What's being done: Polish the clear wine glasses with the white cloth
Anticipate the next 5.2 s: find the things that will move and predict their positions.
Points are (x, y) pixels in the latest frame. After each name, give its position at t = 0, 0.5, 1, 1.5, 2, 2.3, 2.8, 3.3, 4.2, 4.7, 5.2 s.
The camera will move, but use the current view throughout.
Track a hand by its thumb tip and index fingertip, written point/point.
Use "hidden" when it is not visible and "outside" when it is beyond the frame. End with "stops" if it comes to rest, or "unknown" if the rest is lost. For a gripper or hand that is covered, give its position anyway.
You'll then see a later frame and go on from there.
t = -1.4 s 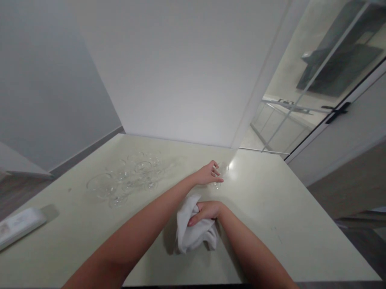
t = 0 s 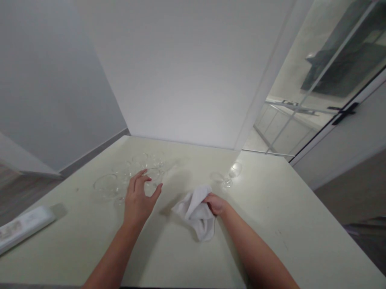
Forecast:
white cloth: (197, 211) (198, 205) (200, 200) (201, 195) (201, 195) (201, 195) (202, 195) (200, 198) (199, 200) (201, 205) (201, 206)
clear wine glass: (153, 178) (176, 182) (195, 185) (194, 186) (193, 187) (193, 190) (193, 191) (195, 186) (193, 188) (194, 198) (195, 198)
left hand: (161, 186)/(151, 178) (196, 196)/(205, 181) (181, 178)/(182, 186) (181, 178)/(183, 185) (181, 176)/(182, 184) (186, 184)/(185, 188) (187, 188)/(184, 191) (178, 179)/(179, 187) (177, 178)/(178, 188) (179, 191)/(179, 198) (179, 189)/(178, 197)

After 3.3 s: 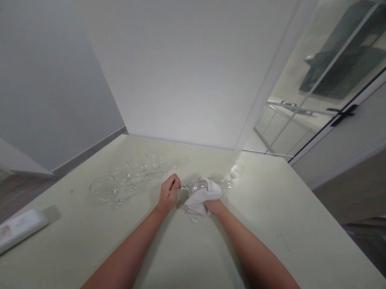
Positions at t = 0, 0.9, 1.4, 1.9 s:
white cloth: (201, 199) (200, 202) (203, 207) (202, 208)
clear wine glass: (195, 187) (194, 189) (195, 200) (196, 199)
left hand: (179, 180)/(179, 188) (178, 179)/(179, 189) (180, 193)/(179, 200) (180, 191)/(179, 199)
right hand: (196, 197)/(198, 184) (204, 188)/(199, 189) (196, 202)/(195, 198) (195, 203)/(195, 201)

